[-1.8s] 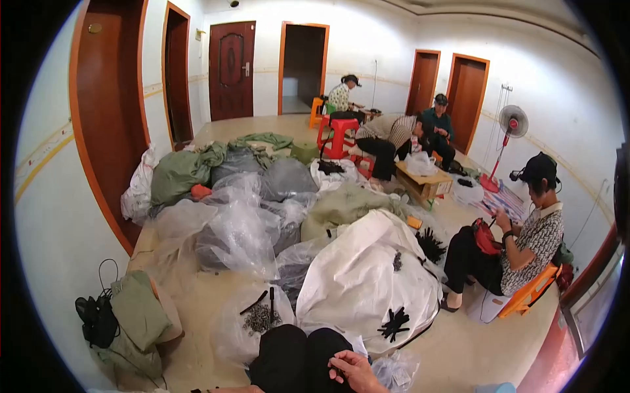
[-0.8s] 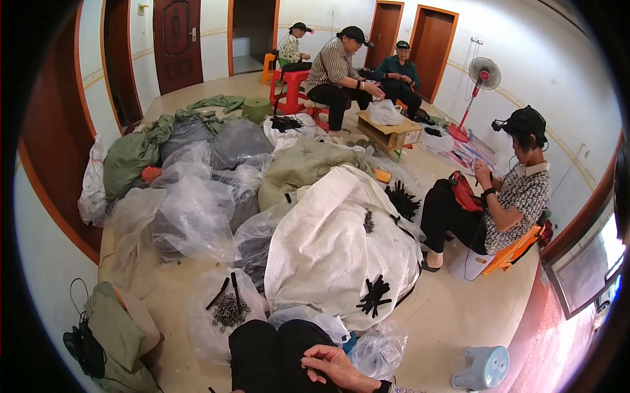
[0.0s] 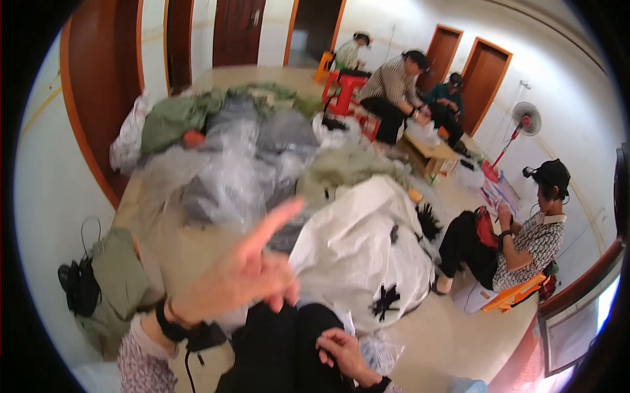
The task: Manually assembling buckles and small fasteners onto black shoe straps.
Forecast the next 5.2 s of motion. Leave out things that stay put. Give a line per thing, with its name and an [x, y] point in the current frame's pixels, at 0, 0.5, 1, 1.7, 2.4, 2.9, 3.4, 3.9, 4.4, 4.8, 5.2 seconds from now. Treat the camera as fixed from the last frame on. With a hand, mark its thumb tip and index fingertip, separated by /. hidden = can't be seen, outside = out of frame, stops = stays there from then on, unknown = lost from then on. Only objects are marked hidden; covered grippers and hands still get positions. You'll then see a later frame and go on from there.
left hand: [293, 283]/[296, 213] [272, 352]/[279, 324] outside [255, 388]/outside [261, 390]/outside [262, 392]/outside [263, 390]/outside [260, 391]/outside outside [261, 389]/outside [258, 391]/outside

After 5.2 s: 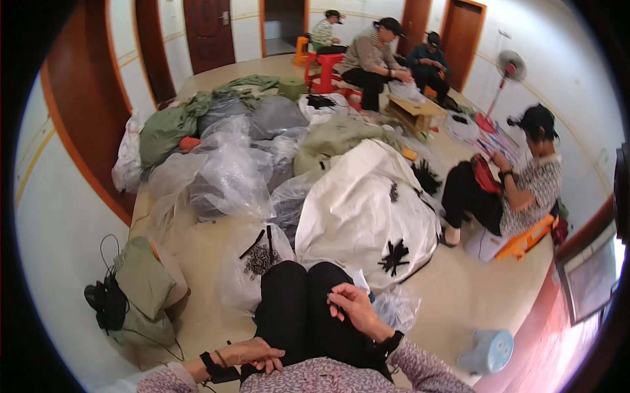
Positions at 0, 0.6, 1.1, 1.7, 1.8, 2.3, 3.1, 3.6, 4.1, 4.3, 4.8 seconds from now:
black shoe strap with metal buckle: [338, 308] [300, 340] [303, 345] [305, 346] [305, 347] [305, 340] [304, 335] [306, 334] [306, 333] [306, 334] [310, 330]
left hand: [283, 359]/[278, 373] [294, 344]/[303, 342] [297, 346]/[307, 348] [304, 345]/[308, 349] [306, 346]/[308, 355] [303, 338]/[304, 351] [300, 332]/[301, 343] [303, 329]/[305, 342] [303, 332]/[306, 345] [300, 331]/[306, 345] [306, 327]/[308, 342]
right hand: [332, 296]/[332, 297] [308, 346]/[302, 342] [309, 352]/[302, 347] [311, 349]/[305, 345] [312, 349]/[306, 345] [312, 346]/[306, 340] [310, 343]/[305, 335] [311, 340]/[305, 333] [314, 336]/[309, 329] [311, 337]/[306, 330] [312, 336]/[314, 325]

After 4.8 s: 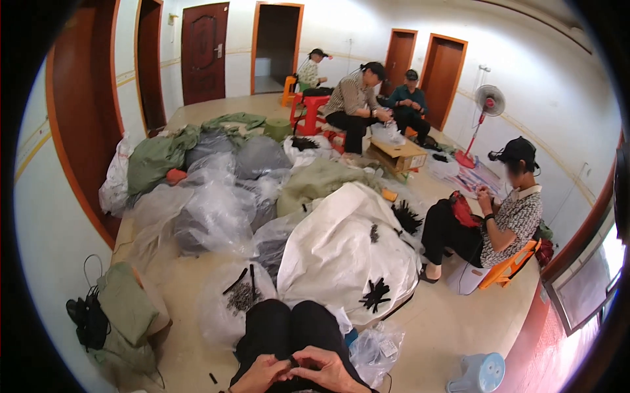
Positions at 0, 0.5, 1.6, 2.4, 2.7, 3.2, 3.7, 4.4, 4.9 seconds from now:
black shoe strap with metal buckle: [292, 363] [291, 370] [316, 365] [322, 370] [329, 370] [335, 373] [335, 365] [326, 366] [332, 358]
left hand: [288, 360]/[291, 374] [284, 366]/[292, 377] [306, 366]/[311, 368] [311, 367]/[316, 356] [321, 373]/[323, 369] [328, 377]/[335, 367] [329, 367]/[332, 359] [324, 348]/[324, 351] [328, 345]/[325, 349]
right hand: [295, 368]/[297, 358] [294, 376]/[293, 369] [334, 370]/[323, 361] [330, 370]/[330, 360] [335, 364]/[335, 356] [345, 361]/[343, 353] [340, 359]/[343, 344] [328, 369]/[330, 358] [326, 363]/[333, 355]

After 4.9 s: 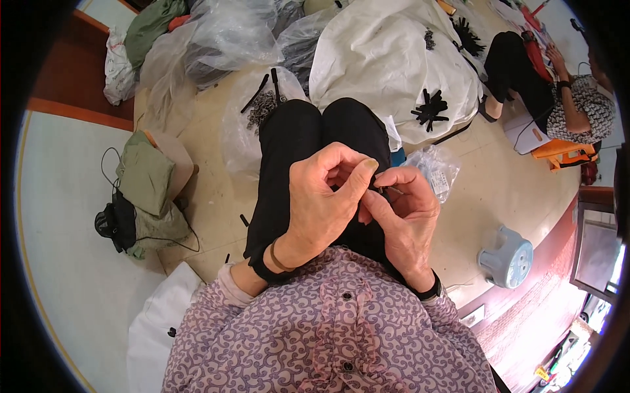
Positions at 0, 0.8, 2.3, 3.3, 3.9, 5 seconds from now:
black shoe strap with metal buckle: [377, 188] [382, 190] [379, 195] [350, 179] [352, 172] [413, 216]
left hand: [373, 163]/[368, 170] [375, 162]/[368, 170] [366, 164]/[362, 194] [341, 157]/[332, 180] [347, 152]/[333, 167] [408, 171]/[397, 198]
right hand: [367, 195]/[379, 182] [374, 198]/[384, 185] [370, 204]/[383, 188] [357, 191]/[355, 174] [360, 180]/[356, 165] [410, 224]/[427, 210]

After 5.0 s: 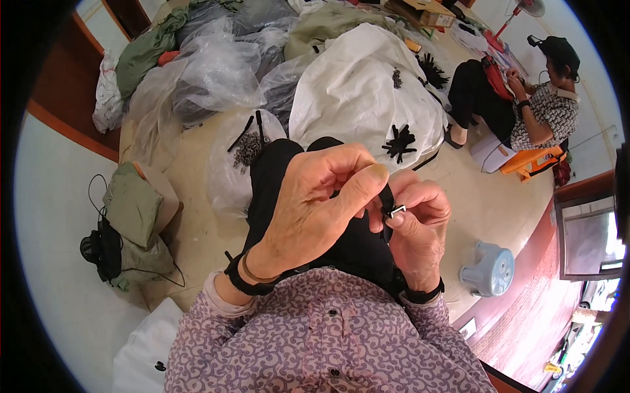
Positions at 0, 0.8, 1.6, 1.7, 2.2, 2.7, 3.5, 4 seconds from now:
black shoe strap with metal buckle: [391, 207] [421, 224] [435, 220] [438, 225] [395, 213] [382, 204] [388, 182] [407, 195]
left hand: [383, 171]/[377, 194] [424, 188]/[410, 209] [440, 185]/[428, 205] [438, 189]/[420, 209] [401, 189]/[380, 198] [384, 178]/[367, 192] [389, 153]/[375, 170] [409, 158]/[399, 179]
right hand: [389, 217]/[401, 204] [416, 233]/[424, 220] [426, 229]/[438, 219] [436, 237]/[442, 227] [395, 223]/[399, 212] [385, 216]/[388, 206] [383, 197]/[389, 182] [403, 204]/[412, 198]

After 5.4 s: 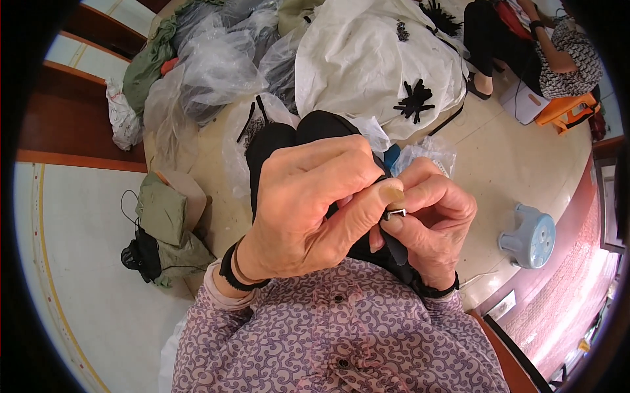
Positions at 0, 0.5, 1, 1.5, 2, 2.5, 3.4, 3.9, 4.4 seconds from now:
black shoe strap with metal buckle: [393, 215] [385, 211] [376, 216] [367, 229] [366, 239] [350, 202] [342, 177] [335, 176] [331, 169]
left hand: [391, 188]/[371, 188] [379, 195]/[361, 192] [370, 214]/[359, 206] [361, 235]/[359, 223] [356, 249]/[354, 222] [351, 199]/[340, 187] [341, 171]/[332, 165] [329, 159]/[326, 154] [329, 154]/[321, 149]
right hand: [383, 225]/[396, 210] [381, 220]/[392, 202] [374, 227]/[382, 210] [371, 233]/[379, 215] [370, 232]/[379, 219] [356, 207]/[360, 191] [359, 192]/[349, 186] [342, 186]/[337, 176] [338, 179]/[334, 170]

